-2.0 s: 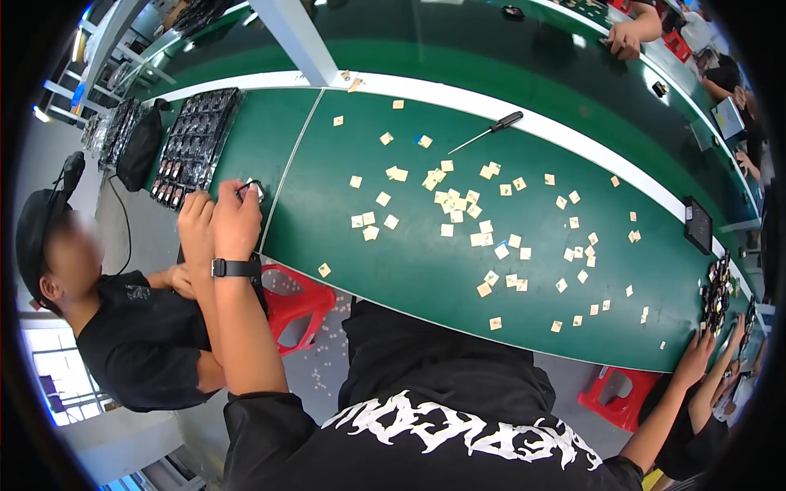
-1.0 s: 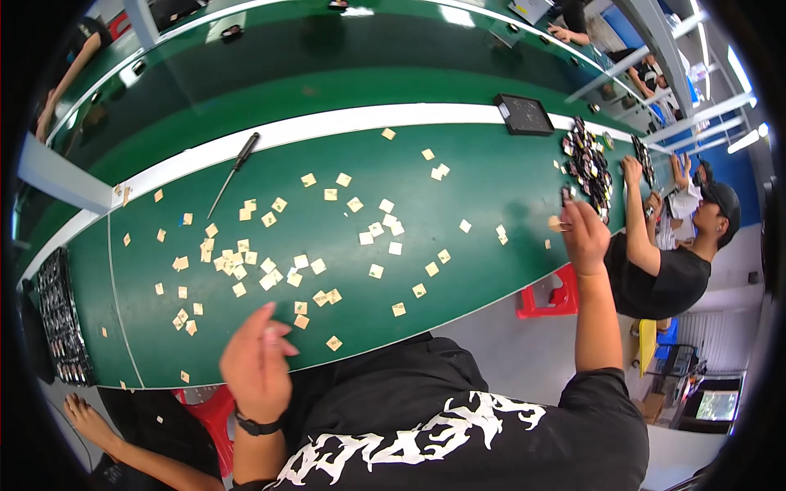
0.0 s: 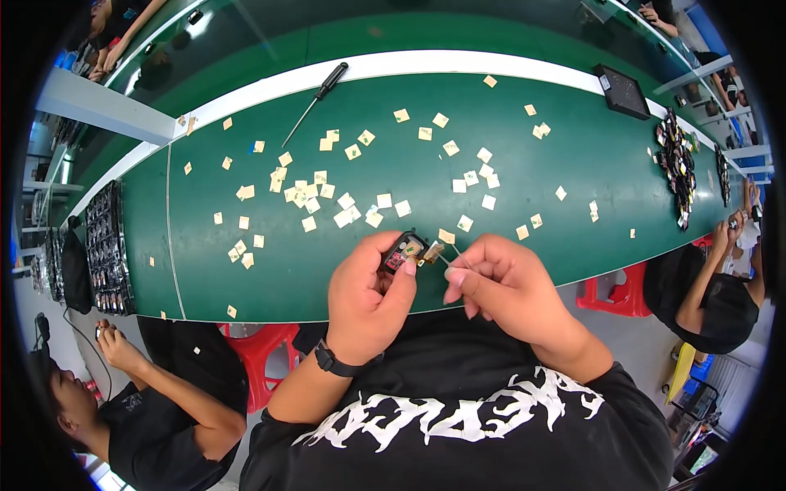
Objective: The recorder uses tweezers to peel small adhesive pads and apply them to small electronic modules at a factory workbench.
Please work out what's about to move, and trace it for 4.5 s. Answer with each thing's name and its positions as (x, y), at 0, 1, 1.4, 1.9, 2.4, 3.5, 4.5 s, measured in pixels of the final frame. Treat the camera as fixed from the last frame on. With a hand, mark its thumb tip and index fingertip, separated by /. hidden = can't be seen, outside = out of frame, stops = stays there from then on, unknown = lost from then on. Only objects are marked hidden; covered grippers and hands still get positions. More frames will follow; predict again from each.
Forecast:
metal tweezers: (452, 257) (427, 269) (465, 239) (467, 240) (458, 244) (535, 204) hidden
black smartwatch module: (405, 253) (399, 253) (403, 255) (409, 258) (409, 258) (411, 275) (181, 257)
left hand: (410, 264)/(406, 242) (404, 268)/(403, 241) (404, 267)/(404, 240) (408, 268)/(409, 245) (409, 272)/(410, 242) (394, 292)/(415, 245) (173, 265)/(171, 257)
right hand: (456, 273)/(460, 273) (429, 281)/(442, 277) (438, 253)/(442, 238) (431, 261)/(432, 255) (427, 259)/(426, 252) (513, 227)/(503, 228) (673, 197)/(679, 186)

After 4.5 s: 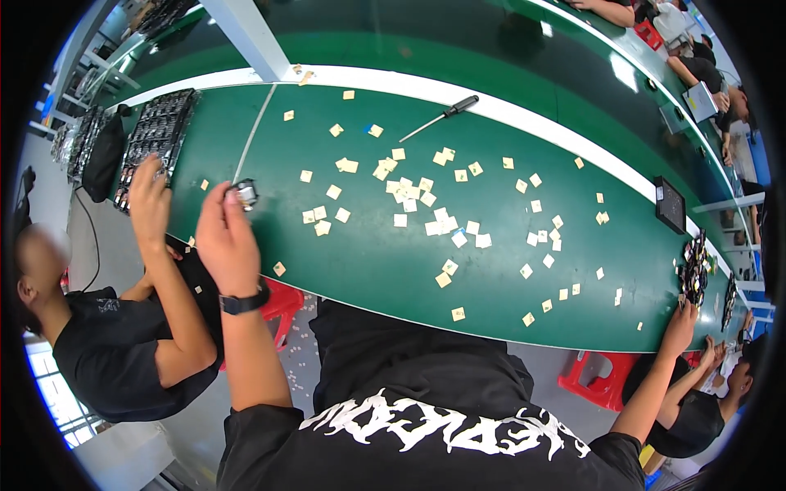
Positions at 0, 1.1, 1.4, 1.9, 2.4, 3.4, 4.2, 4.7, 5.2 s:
metal tweezers: hidden (513, 339) (510, 301) (501, 307) (500, 302) (536, 283) (537, 292) (526, 297) (536, 279)
black smartwatch module: hidden (504, 282) (477, 276) (490, 281) (485, 281) stops
left hand: (234, 197)/(233, 189) (490, 292)/(506, 282) (473, 288)/(482, 263) (474, 297)/(481, 270) (476, 290)/(489, 275) (475, 292)/(494, 280) (475, 294)/(491, 284) (481, 302)/(495, 283) (479, 303)/(499, 280)
right hand: (681, 308)/(688, 300) (526, 312)/(519, 299) (510, 313)/(499, 311) (491, 298)/(483, 315) (493, 299)/(486, 310) (504, 297)/(508, 291) (504, 308)/(508, 305) (499, 301)/(501, 291) (494, 289)/(500, 287)

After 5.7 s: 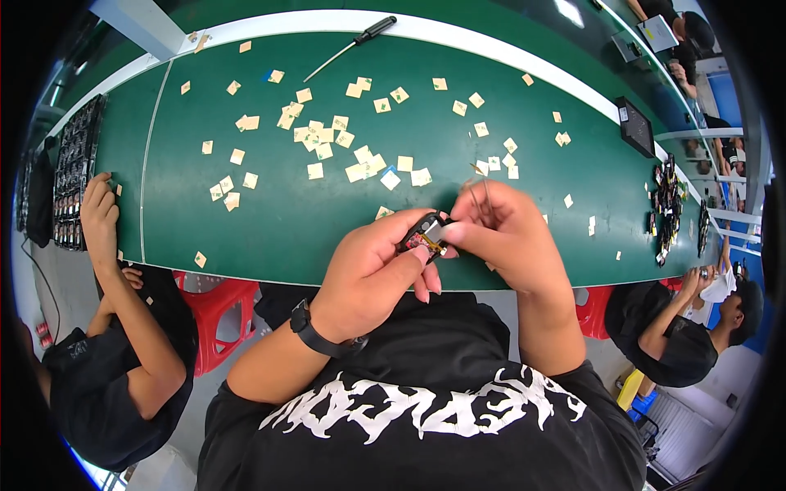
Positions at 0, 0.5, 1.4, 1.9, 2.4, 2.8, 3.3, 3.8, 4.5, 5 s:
metal tweezers: (480, 194) (523, 223) (579, 266) (467, 235) (457, 233) (437, 239) (434, 252) (439, 240) (454, 231) (456, 230)
black smartwatch module: (426, 236) (410, 237) (106, 197) hidden hidden hidden hidden hidden hidden hidden
black smartwatch module: hidden hidden (584, 216) (389, 217) (398, 226) (399, 224) (399, 221) (403, 219) (394, 219) (392, 224)
left hand: (424, 248)/(445, 220) (409, 248)/(423, 222) (156, 191)/(146, 183) (388, 227)/(396, 186) (393, 237)/(400, 202) (393, 234)/(404, 204) (385, 230)/(396, 199) (390, 234)/(400, 199) (395, 226)/(400, 195) (392, 233)/(398, 203)
right hand: (444, 230)/(456, 225) (648, 230)/(658, 227) (579, 239)/(585, 230) (454, 254)/(455, 223) (445, 233)/(447, 233) (432, 241)/(430, 232) (413, 243)/(427, 244) (414, 239)/(434, 242) (411, 251)/(421, 223) (422, 237)/(417, 232)

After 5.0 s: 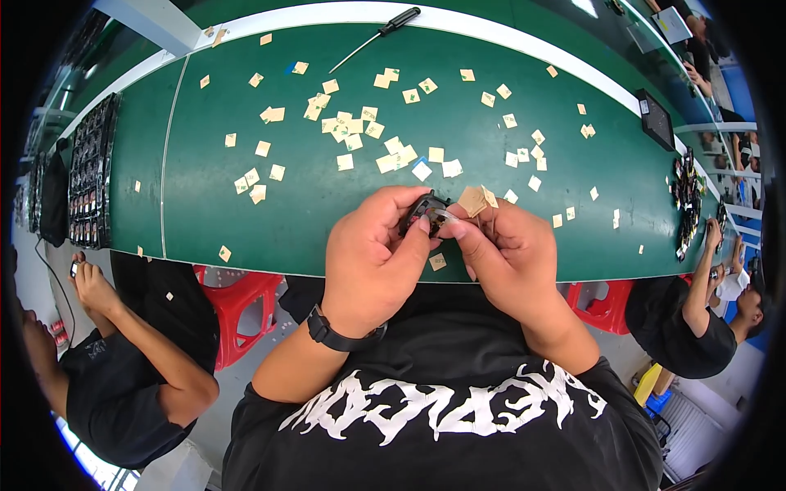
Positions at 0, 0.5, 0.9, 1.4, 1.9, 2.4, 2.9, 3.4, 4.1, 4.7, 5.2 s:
metal tweezers: (486, 221) (479, 217) (476, 216) (482, 186) (516, 305) (680, 233) (646, 238) (573, 247) (468, 209) (447, 226) (444, 225)
black smartwatch module: (425, 215) (423, 214) (422, 214) (425, 222) (399, 219) (156, 205) (145, 195) (149, 188) hidden hidden hidden
black smartwatch module: hidden hidden hidden hidden hidden hidden hidden (584, 195) (404, 203) (419, 207) (418, 203)
left hand: (421, 224)/(427, 195) (424, 225)/(431, 196) (421, 225)/(431, 194) (419, 233)/(435, 197) (399, 224)/(408, 197) (154, 210)/(149, 190) (134, 208)/(124, 184) (252, 176)/(261, 148) (407, 211)/(397, 166) (412, 224)/(412, 188) (406, 213)/(409, 188)
right hand: (453, 229)/(448, 223) (455, 225)/(455, 211) (447, 224)/(440, 215) (434, 219)/(464, 207) (503, 319)/(484, 334) (670, 230)/(665, 237) (673, 197)/(677, 191) (591, 230)/(593, 215) (469, 224)/(457, 238) (434, 224)/(442, 250) (432, 225)/(430, 249)

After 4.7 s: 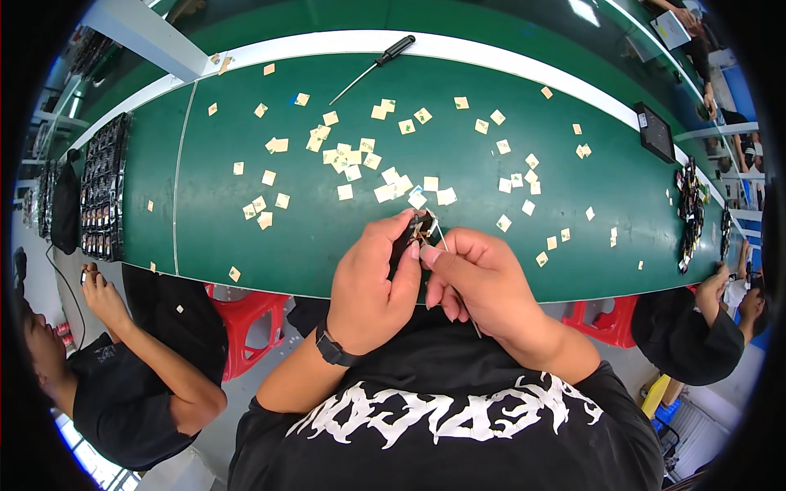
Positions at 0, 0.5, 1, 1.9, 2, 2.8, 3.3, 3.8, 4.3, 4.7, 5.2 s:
metal tweezers: (441, 252) (439, 251) (484, 230) (466, 251) (465, 252) (471, 213) (608, 200) hidden hidden hidden hidden
black smartwatch module: (415, 233) (414, 230) (405, 231) (410, 241) (411, 241) (413, 250) (399, 230) (397, 238) (399, 235) (406, 238) (404, 274)
left hand: (409, 249)/(408, 216) (403, 239)/(407, 214) (405, 238)/(407, 211) (413, 251)/(416, 225) (413, 251)/(416, 226) (409, 262)/(423, 232) (403, 236)/(411, 205) (413, 233)/(422, 212) (410, 241)/(418, 205) (411, 246)/(422, 209) (390, 302)/(422, 224)
right hand: (429, 250)/(436, 274) (428, 251)/(426, 273) (449, 248)/(457, 229) (439, 253)/(444, 244) (439, 252)/(444, 244) (421, 251)/(452, 233) (595, 208)/(593, 213) (676, 248)/(686, 250) (682, 241)/(691, 243) (683, 247)/(688, 246) (683, 250)/(691, 246)

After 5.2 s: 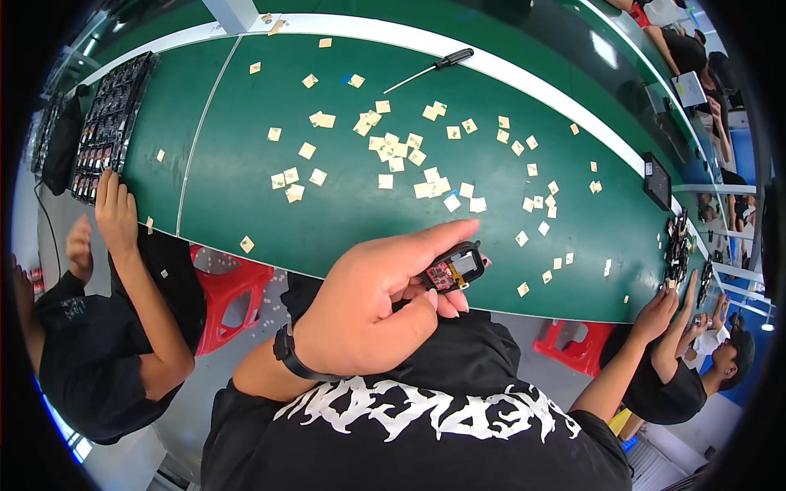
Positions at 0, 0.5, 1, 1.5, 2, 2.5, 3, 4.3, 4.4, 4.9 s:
metal tweezers: hidden (542, 297) (420, 327) (413, 285) (430, 278) (397, 265) (394, 253) (390, 247) (391, 247) (400, 249)
black smartwatch module: (453, 268) (226, 152) (164, 162) (157, 159) hidden hidden hidden hidden hidden hidden
black smartwatch module: (669, 285) (534, 240) (407, 249) (353, 219) (361, 226) (374, 228) (365, 226) (370, 220) (370, 221) (363, 223)
left hand: (426, 294)/(468, 224) (228, 157)/(228, 131) (170, 151)/(159, 139) (351, 236)/(366, 195) (363, 240)/(365, 207) (363, 238)/(369, 213) (361, 238)/(365, 206) (360, 237)/(369, 202) stops
right hand: (664, 290)/(672, 288) (545, 260)/(553, 247) (442, 266)/(424, 265) (419, 261)/(405, 234) (413, 273)/(416, 270) (378, 257)/(386, 269) (377, 250)/(388, 262) (383, 249)/(391, 249) (383, 247)/(391, 249) (382, 253)/(399, 249)

